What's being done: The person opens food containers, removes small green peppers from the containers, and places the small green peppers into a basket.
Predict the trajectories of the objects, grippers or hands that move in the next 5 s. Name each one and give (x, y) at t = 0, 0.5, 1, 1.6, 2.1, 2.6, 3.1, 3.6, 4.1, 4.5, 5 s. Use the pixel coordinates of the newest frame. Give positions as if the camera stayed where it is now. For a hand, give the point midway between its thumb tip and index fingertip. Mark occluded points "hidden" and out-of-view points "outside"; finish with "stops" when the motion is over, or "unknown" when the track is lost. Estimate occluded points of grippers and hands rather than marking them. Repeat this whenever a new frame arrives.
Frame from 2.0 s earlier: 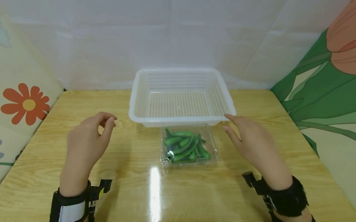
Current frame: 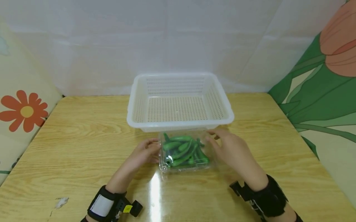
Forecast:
left hand: (167, 143) (166, 146) (172, 152) (175, 164) (179, 163) (179, 163) (177, 159) (177, 161) stops
right hand: (214, 136) (220, 136) (217, 139) (220, 139) (220, 137) stops

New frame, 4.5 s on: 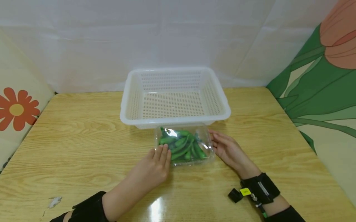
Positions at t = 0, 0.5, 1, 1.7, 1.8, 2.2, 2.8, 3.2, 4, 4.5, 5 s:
left hand: (175, 158) (175, 158) (176, 158) (177, 158) (176, 158) (178, 159) (177, 157) (176, 158) (175, 155) (184, 154) (192, 154)

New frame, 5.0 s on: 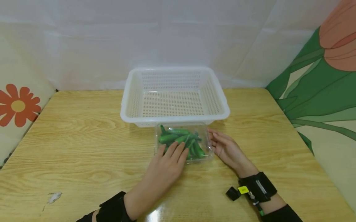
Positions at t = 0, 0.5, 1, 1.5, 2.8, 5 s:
left hand: (191, 153) (200, 156) (215, 155) (217, 154) (216, 152) unknown

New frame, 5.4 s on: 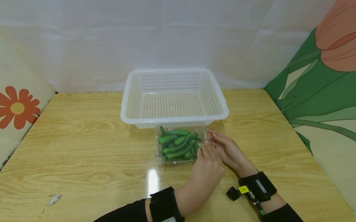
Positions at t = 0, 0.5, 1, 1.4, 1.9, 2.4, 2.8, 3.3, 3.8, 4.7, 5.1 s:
clear plastic clamshell container: (182, 145) (182, 145) (183, 144) (185, 145) (184, 147) (183, 147) (182, 148) (182, 148) (182, 150) (184, 158) (185, 162)
bunch of small green peppers: (180, 145) (180, 145) (180, 145) (180, 145) (180, 145) (180, 145) (180, 145) (180, 145) (181, 156) (185, 163) (187, 166)
left hand: (222, 153) (220, 151) (206, 142) (198, 138) (183, 126) (175, 125) (175, 126) (176, 127) (174, 128) (175, 145) (174, 146)
right hand: (217, 132) (217, 132) (218, 132) (218, 133) (213, 135) (215, 139) (215, 147) (215, 156) (215, 163) (224, 160) (225, 155)

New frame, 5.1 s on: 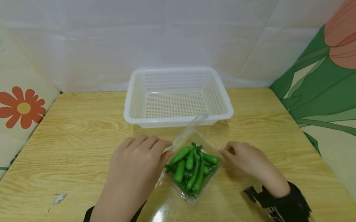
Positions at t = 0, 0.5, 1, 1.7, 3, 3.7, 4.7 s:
clear plastic clamshell container: (189, 162) (188, 164) (183, 164) (179, 163) (172, 156) stops
bunch of small green peppers: (191, 168) (193, 170) (191, 170) (196, 166) (192, 156) stops
left hand: (178, 147) (173, 149) (160, 156) (138, 171) (130, 170) (135, 172) (164, 144)
right hand: (230, 155) (225, 144) (221, 144) (218, 136) (214, 130) (214, 134) (213, 136)

